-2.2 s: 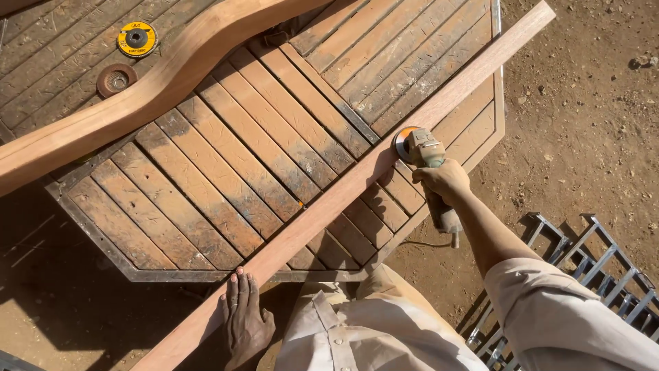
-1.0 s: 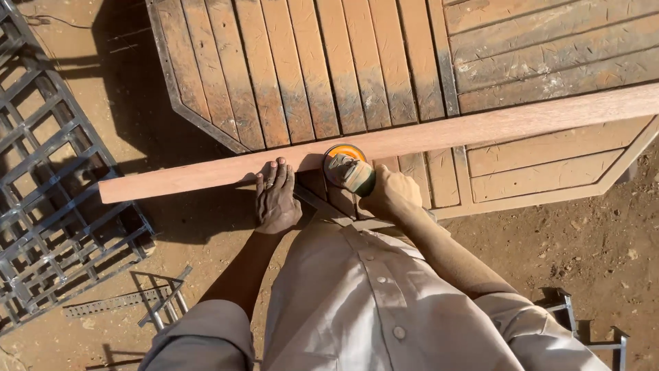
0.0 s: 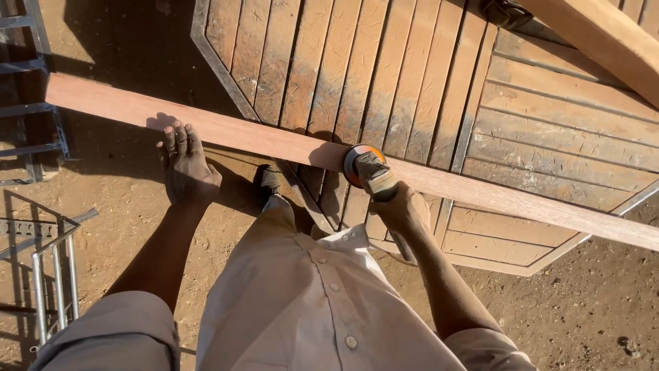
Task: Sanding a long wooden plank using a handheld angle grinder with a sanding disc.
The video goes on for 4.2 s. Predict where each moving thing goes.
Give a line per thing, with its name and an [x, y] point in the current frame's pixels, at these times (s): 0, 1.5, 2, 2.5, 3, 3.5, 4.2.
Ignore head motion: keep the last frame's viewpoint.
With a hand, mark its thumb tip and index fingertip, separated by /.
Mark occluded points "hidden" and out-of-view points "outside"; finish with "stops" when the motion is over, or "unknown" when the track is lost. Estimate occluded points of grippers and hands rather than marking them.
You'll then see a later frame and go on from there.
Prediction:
long straight wooden plank: [366, 163] [314, 151] [347, 160] [423, 161] [452, 166] [432, 162] [415, 153]
angle grinder with sanding disc: [384, 194] [269, 171] [417, 259] [389, 285] [433, 250] [324, 190] [318, 203]
left hand: [206, 167]/[188, 125] [146, 137]/[147, 95] [141, 140]/[143, 97] [268, 151]/[272, 126] [223, 132]/[224, 108] [195, 123]/[214, 111] [175, 83]/[218, 117]
right hand: [368, 208]/[389, 198] [244, 187]/[276, 180] [398, 252]/[408, 257] [373, 274]/[386, 275] [407, 244]/[430, 252] [300, 202]/[327, 192] [294, 200]/[321, 203]

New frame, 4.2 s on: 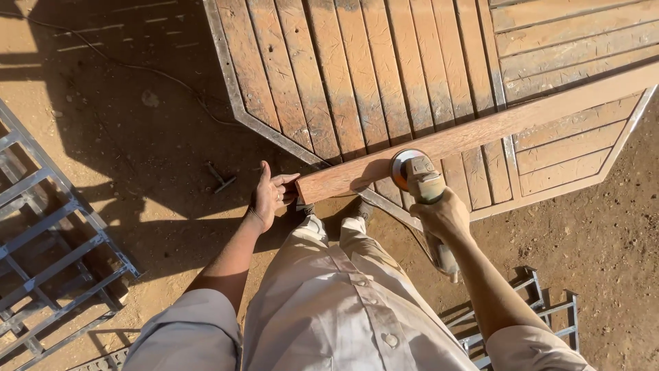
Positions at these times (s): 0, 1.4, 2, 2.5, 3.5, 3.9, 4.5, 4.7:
angle grinder with sanding disc: [429, 204] [406, 196] [419, 196] [408, 206] [389, 212] [385, 198] [379, 187] [342, 197]
left hand: [261, 163]/[297, 174] [252, 153]/[296, 171] [250, 155]/[297, 173] [251, 153]/[295, 173] [250, 151]/[295, 172] [252, 157]/[293, 172] [252, 152]/[293, 168] [247, 152]/[294, 170]
right hand: [409, 212]/[428, 203] [385, 204]/[406, 194] [397, 209]/[419, 197] [388, 222]/[409, 210] [376, 231]/[394, 215] [372, 221]/[392, 203] [369, 212]/[390, 195] [339, 222]/[354, 200]

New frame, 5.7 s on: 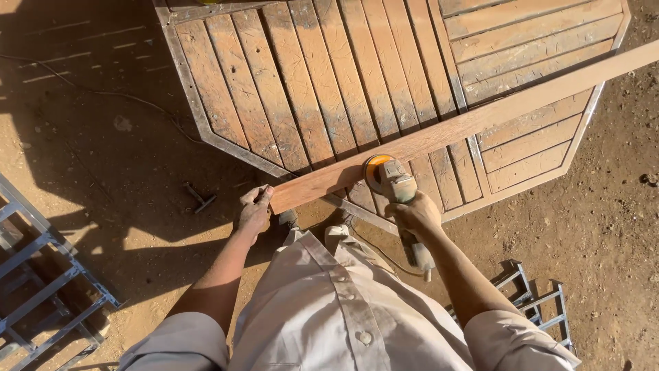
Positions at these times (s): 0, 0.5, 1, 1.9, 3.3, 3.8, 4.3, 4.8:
long straight wooden plank: [477, 121] [480, 121] [481, 121] [481, 121] [474, 126] [469, 127] [465, 130] [459, 132]
angle grinder with sanding disc: [404, 204] [364, 215] [385, 203] [425, 189] [408, 180] [347, 212] [399, 215] [405, 214]
left hand: [271, 192]/[267, 194] [268, 191]/[267, 191] [271, 192]/[268, 192] [266, 189]/[259, 197] [269, 190]/[266, 188] [269, 190]/[268, 188] [273, 188]/[273, 188] [254, 181]/[273, 186]
right hand: [388, 211]/[397, 206] [360, 234]/[373, 222] [377, 217]/[388, 213] [408, 200]/[419, 191] [390, 193]/[402, 182] [344, 239]/[353, 219] [382, 222]/[395, 213] [384, 218]/[404, 214]

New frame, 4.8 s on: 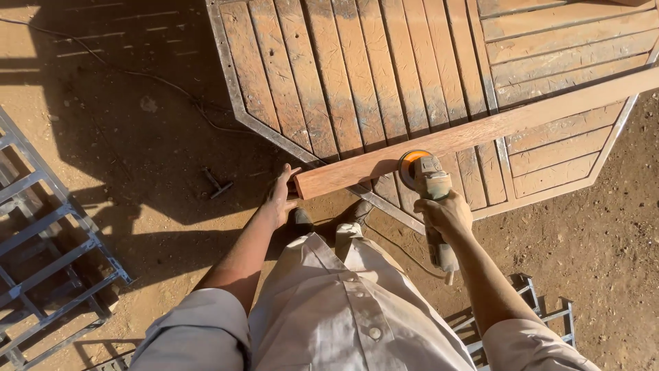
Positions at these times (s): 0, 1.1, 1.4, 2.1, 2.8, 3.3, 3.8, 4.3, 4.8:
long straight wooden plank: [499, 125] [497, 126] [495, 126] [498, 128] [507, 125] [515, 125] [487, 143] [500, 138] [503, 133]
angle grinder with sanding disc: [436, 204] [350, 195] [403, 199] [413, 205] [415, 218] [461, 216] [461, 239] [464, 205] [454, 193]
left hand: [287, 159]/[302, 168] [247, 160]/[297, 171] [250, 162]/[296, 174] [251, 162]/[294, 173] [274, 159]/[297, 173] [314, 189]/[299, 178] [278, 215]/[267, 201] [367, 199]/[339, 168] [347, 217]/[336, 169]
right hand: [414, 206]/[433, 205] [342, 222]/[360, 206] [380, 208]/[400, 200] [391, 208]/[401, 204] [392, 221]/[407, 221] [443, 211]/[450, 210] [442, 243]/[451, 234] [445, 212]/[463, 206] [450, 214]/[459, 198]

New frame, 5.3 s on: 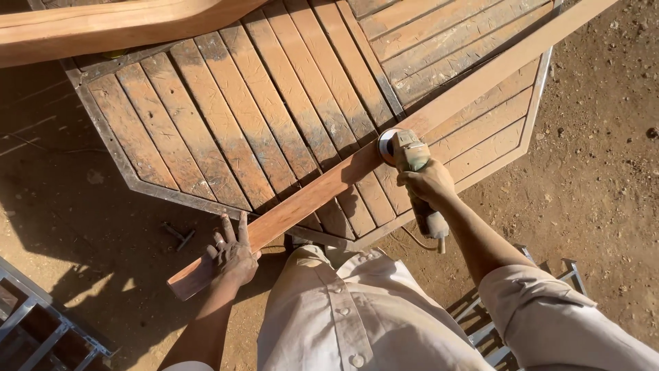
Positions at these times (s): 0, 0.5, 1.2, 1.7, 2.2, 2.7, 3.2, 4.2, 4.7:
long straight wooden plank: [404, 137] [392, 146] [388, 148] [383, 148] [384, 147] [386, 148] [387, 145] [407, 134] [416, 126]
angle grinder with sanding disc: [417, 177] [413, 176] [414, 193] [359, 222] [320, 225] [416, 190] [441, 176] [454, 143] [505, 107]
left hand: [256, 254]/[241, 213] [258, 255]/[243, 215] [257, 255]/[242, 215] [255, 254]/[240, 214] [253, 254]/[239, 214] [261, 252]/[239, 212] [293, 242]/[266, 195] [313, 214]/[284, 175] [318, 213]/[288, 172]
right hand: [396, 182]/[411, 176] [394, 180]/[404, 176] [396, 196]/[406, 192] [343, 245]/[359, 228] [321, 247]/[330, 229] [395, 195]/[409, 189] [422, 181]/[436, 174] [444, 162]/[453, 149] [489, 109]/[493, 107]

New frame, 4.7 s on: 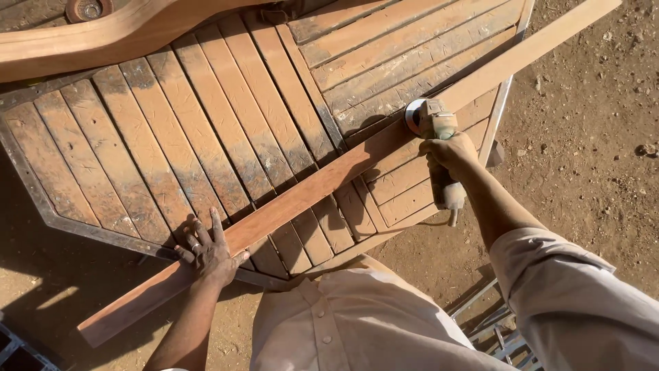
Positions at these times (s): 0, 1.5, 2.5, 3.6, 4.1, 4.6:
long straight wooden plank: [355, 162] [354, 162] [348, 165] [342, 169] [343, 170] [338, 175]
angle grinder with sanding disc: [441, 150] [420, 187] [367, 212] [468, 136] [444, 173] [372, 209]
right hand: [424, 152]/[430, 148] [399, 198]/[415, 187] [361, 237]/[374, 214] [451, 131]/[461, 131] [428, 177]/[435, 175] [370, 232]/[376, 209]

